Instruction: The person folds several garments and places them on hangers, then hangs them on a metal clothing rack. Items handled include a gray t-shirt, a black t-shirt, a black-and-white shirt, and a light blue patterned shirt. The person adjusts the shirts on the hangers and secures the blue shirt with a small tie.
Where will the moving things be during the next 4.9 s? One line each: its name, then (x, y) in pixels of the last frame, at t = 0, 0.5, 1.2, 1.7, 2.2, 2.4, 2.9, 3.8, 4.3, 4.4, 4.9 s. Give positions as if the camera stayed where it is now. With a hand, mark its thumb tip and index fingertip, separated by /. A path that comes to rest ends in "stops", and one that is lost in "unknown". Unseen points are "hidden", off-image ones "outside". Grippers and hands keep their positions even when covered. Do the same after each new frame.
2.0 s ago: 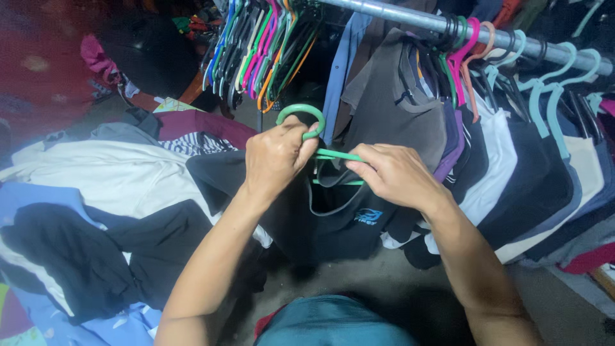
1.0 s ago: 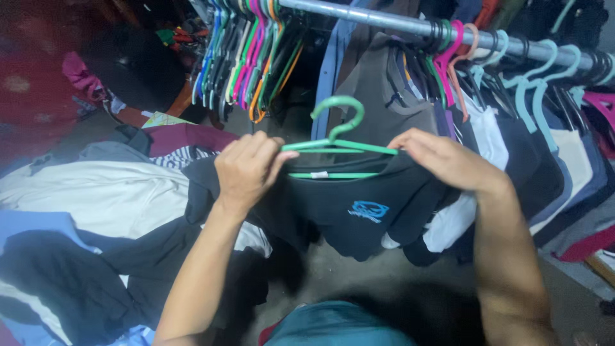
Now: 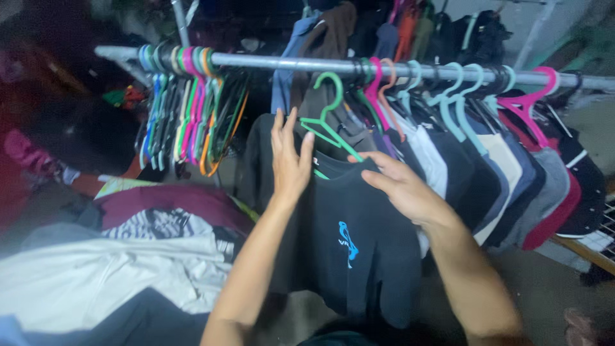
black t-shirt with blue logo: (332, 235) (352, 216) (344, 206) (348, 141) stops
light green plastic hanger: (325, 127) (344, 100) (340, 105) (340, 94) stops
black shirt with white stripe: (135, 325) (135, 325) (135, 325) (135, 325) (135, 325) (135, 325) outside outside (154, 314) (179, 299) (263, 260)
left hand: (310, 136)/(293, 111) (338, 146)/(328, 123) (353, 172)/(342, 147) (312, 211)/(297, 188) (188, 293)/(155, 284) (129, 344)/outside outside outside outside outside/(50, 341) (169, 258)/(169, 245)
right hand: (364, 176)/(350, 161) (350, 139)/(346, 126) (362, 167)/(366, 148) (315, 217)/(310, 205) (191, 295)/(179, 292) (135, 342)/(120, 341) outside (151, 251)/(152, 254) (233, 191)/(224, 194) (258, 186)/(249, 189) (320, 176)/(314, 175)

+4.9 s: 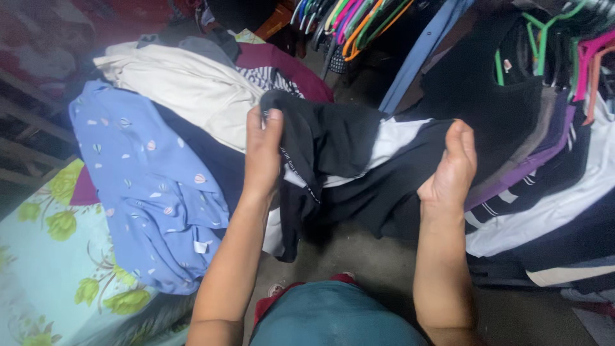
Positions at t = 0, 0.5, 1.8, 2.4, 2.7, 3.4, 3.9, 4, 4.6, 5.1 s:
black shirt with white stripe: (351, 168) (388, 176) (397, 192) (381, 189) (392, 195) (378, 188) (417, 173) (420, 178) (379, 186) (366, 185)
left hand: (278, 113)/(280, 104) (394, 194)/(379, 184) (358, 151)/(360, 153) (384, 152)/(379, 146) (342, 148)/(359, 150) (388, 196)/(348, 135) (377, 180)/(375, 177) (390, 218)/(367, 200) (392, 154)/(398, 139) (364, 138)/(362, 116)
right hand: (457, 124)/(450, 120) (443, 103)/(432, 100) (452, 124)/(434, 116) (394, 170)/(393, 176) (441, 137)/(439, 127) (381, 164)/(369, 159) (445, 135)/(437, 112) (437, 137)/(430, 113) (392, 159)/(396, 146) (369, 198)/(367, 174)

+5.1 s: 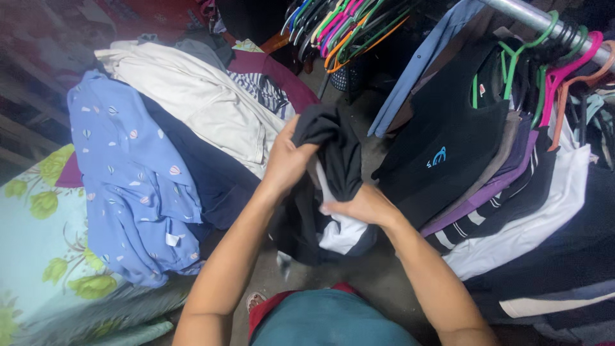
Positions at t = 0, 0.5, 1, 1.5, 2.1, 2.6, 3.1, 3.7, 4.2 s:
black shirt with white stripe: (327, 187) (338, 198) (323, 197) (318, 191) (354, 186) (381, 172) (340, 185) (382, 140) (376, 161)
left hand: (322, 140)/(321, 120) (327, 200)/(321, 174) (330, 159)/(337, 153) (323, 158)/(322, 148) (315, 198)/(299, 194) (338, 177)/(342, 165) (343, 159)/(337, 145) (361, 199)/(358, 171) (366, 165)/(360, 163)
right hand: (331, 201)/(333, 179) (349, 183)/(343, 175) (356, 192)/(356, 186) (345, 195)/(342, 191) (391, 89)/(384, 91) (459, 65)/(442, 71) (372, 155)/(355, 129) (442, 71)/(412, 60) (423, 80)/(404, 77)

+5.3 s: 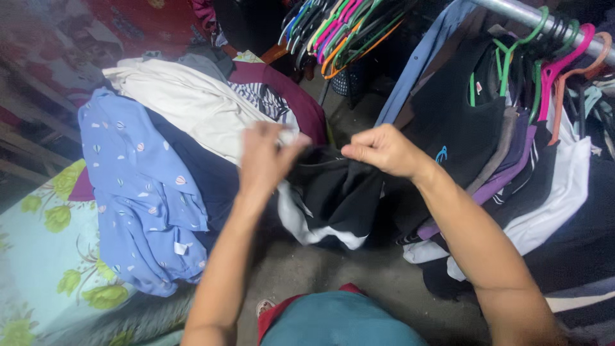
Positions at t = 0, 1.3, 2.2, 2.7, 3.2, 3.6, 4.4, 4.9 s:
black shirt with white stripe: (329, 197) (327, 206) (364, 183) (350, 192) (343, 174) (335, 164) (310, 104) (309, 122)
dark green plastic hanger: hidden hidden hidden hidden hidden hidden (392, 13) (397, 36)
left hand: (306, 144)/(292, 127) (322, 149)/(333, 160) (273, 128)/(299, 131) (358, 186)/(352, 159) (287, 124)/(276, 123) (303, 103)/(308, 94) (286, 86)/(293, 57) (287, 97)/(296, 67)
right hand: (346, 153)/(368, 164) (329, 159)/(310, 157) (475, 155)/(492, 139) (387, 145)/(365, 126) (416, 128)/(402, 116) (369, 75)/(370, 79) (355, 38)/(371, 43) (386, 53)/(386, 60)

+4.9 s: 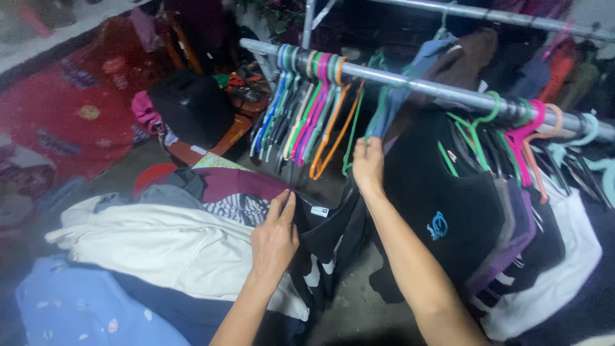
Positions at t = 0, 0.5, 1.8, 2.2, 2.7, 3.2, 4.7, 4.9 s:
black shirt with white stripe: (322, 245) (342, 268) (380, 295) (392, 309) (372, 303) (367, 286) (415, 312) (421, 314)
dark green plastic hanger: (365, 125) (438, 169) (397, 249) (416, 232) (408, 224) (340, 218) (401, 242) (426, 252)
left hand: (289, 224)/(291, 192) (322, 220)/(338, 204) (386, 250)/(384, 237) (428, 239)/(396, 228) (422, 235)/(388, 229) (348, 226)/(319, 228) (415, 256)/(391, 250) (436, 268)/(423, 251)
right hand: (360, 141)/(360, 146) (464, 220)/(454, 220) (480, 285)/(473, 272) (499, 277)/(504, 277) (378, 278)/(397, 257) (422, 274)/(420, 260) (441, 249)/(467, 246) (435, 247)/(453, 250)

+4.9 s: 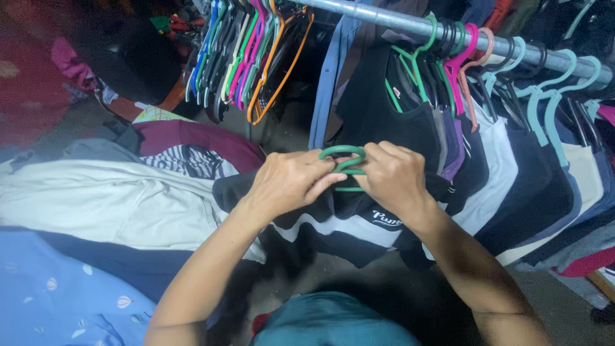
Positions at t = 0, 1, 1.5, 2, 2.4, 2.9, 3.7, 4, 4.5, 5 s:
black t-shirt with blue logo: (384, 115) (384, 115) (384, 115) (384, 115) (384, 115) (463, 156) (520, 196) (480, 207) hidden hidden
black shirt with white stripe: (332, 221) (333, 200) (353, 189) (359, 174) (374, 148) (386, 164) (420, 163) (404, 174) (408, 150) (408, 150)
dark green plastic hanger: (344, 169) (322, 129) (381, 82) (387, 63) (409, 40) (446, 57) (545, 80) (486, 79) (486, 79) hidden
bunch of assorted shirts on hangers: (533, 173) (533, 173) (533, 173) (533, 173) (565, 141) (576, 160) outside (600, 191) (553, 152) hidden
left hand: (340, 177)/(330, 164) (271, 133)/(256, 129) (347, 104)/(341, 71) (380, 95)/(375, 71) (431, 60)/(421, 3) (465, 65)/(458, 15) (549, 90)/(582, 46) (481, 133)/(472, 112) (326, 141)/(317, 115) (123, 271)/(92, 263)
right hand: (351, 163)/(367, 164) (404, 165)/(398, 142) (406, 134)/(396, 122) (381, 101)/(385, 97) (445, 60)/(473, 19) (518, 79)/(559, 50) (553, 106)/(608, 64) (555, 89)/outside (347, 132)/(356, 101) (153, 243)/(144, 229)

